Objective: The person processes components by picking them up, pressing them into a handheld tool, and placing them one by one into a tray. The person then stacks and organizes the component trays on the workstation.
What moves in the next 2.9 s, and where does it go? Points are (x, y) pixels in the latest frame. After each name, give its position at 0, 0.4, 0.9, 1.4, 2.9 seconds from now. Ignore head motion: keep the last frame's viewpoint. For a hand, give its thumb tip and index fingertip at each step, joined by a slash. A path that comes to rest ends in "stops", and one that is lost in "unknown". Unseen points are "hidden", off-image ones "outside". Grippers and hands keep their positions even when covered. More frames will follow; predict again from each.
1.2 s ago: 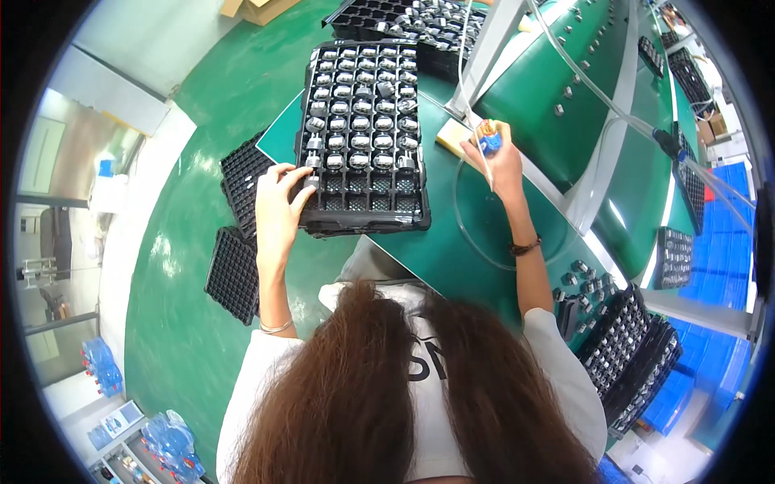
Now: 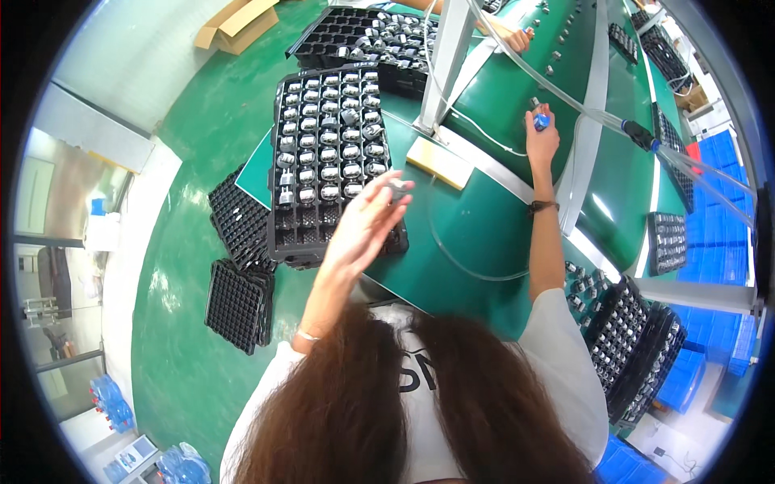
blue and orange handheld tool with hose: (540, 119) (467, 175) (451, 195) (460, 153) (483, 145)
small silver component: (534, 103) (521, 112) stops
small silver component: (395, 191) (425, 190) (417, 196) hidden (520, 113)
small silver component: (372, 188) (372, 188) (372, 188) (373, 188) (406, 182)
left hand: (385, 189)/(395, 174) (427, 197)/(427, 174) (421, 206)/(412, 176) (376, 193)/(371, 181) (404, 189)/(402, 173)
right hand: (527, 112)/(540, 112) (467, 157)/(456, 155) (445, 188)/(433, 178) (442, 158)/(456, 149) (488, 130)/(477, 130)

